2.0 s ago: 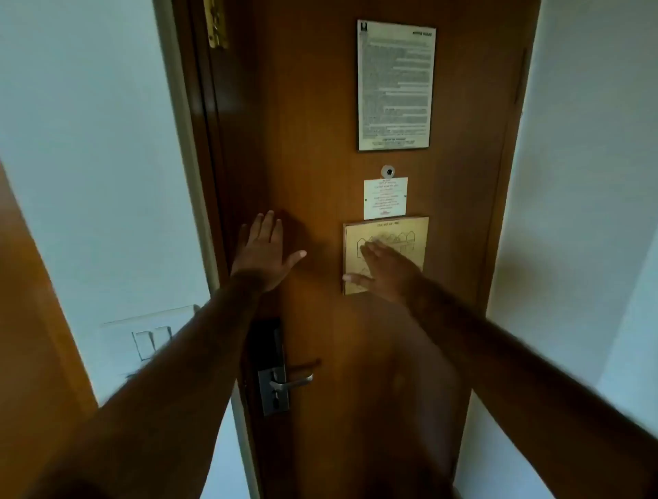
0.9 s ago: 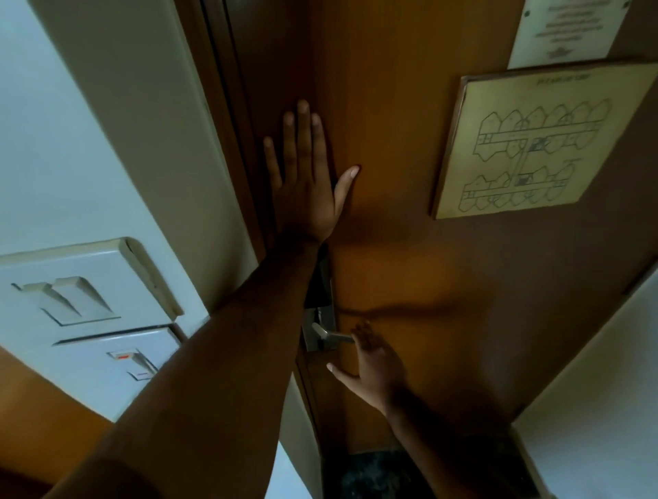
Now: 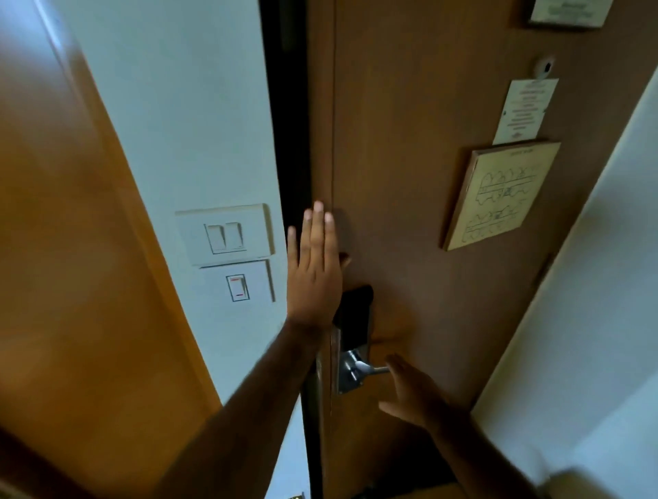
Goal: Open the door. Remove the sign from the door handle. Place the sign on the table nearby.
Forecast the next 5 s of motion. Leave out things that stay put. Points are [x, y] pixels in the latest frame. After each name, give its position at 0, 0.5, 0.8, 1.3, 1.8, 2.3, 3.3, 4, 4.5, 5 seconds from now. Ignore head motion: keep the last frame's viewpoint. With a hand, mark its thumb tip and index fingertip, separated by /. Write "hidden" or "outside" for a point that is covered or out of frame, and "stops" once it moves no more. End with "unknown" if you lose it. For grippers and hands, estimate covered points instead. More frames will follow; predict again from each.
brown wooden door: [447, 211] [496, 234] [544, 230] [649, 307] outside outside [655, 294] stops
white do-not-disturb hanger sign: hidden hidden [373, 444] [373, 444] [451, 450] [465, 408] hidden hidden outside outside
left hand: [341, 251]/[320, 213] [395, 386]/[354, 346] [453, 447]/[400, 387] [434, 466]/[420, 411] [440, 415]/[445, 424] [449, 379]/[456, 386] [527, 231]/[515, 111] unknown
right hand: [377, 401]/[386, 353] [464, 381]/[490, 321] [459, 350]/[478, 272] [595, 389]/[624, 314] [612, 399]/[642, 325] [600, 403]/[622, 324] outside outside outside outside

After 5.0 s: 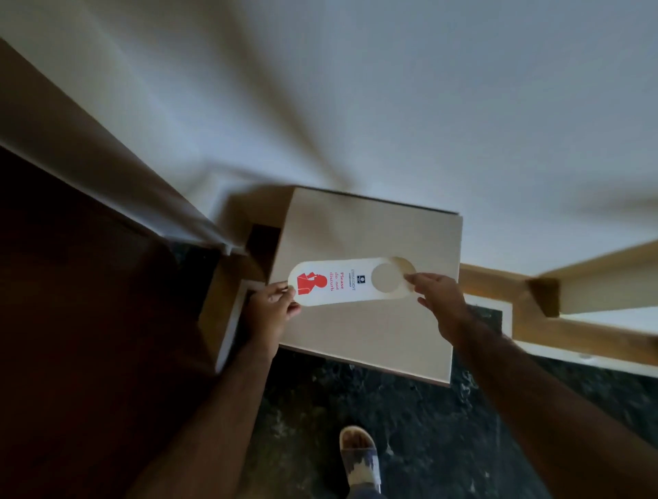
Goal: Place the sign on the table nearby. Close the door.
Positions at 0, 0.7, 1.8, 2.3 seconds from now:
right hand: [406, 276]/[408, 280] [391, 289]/[414, 273] unknown

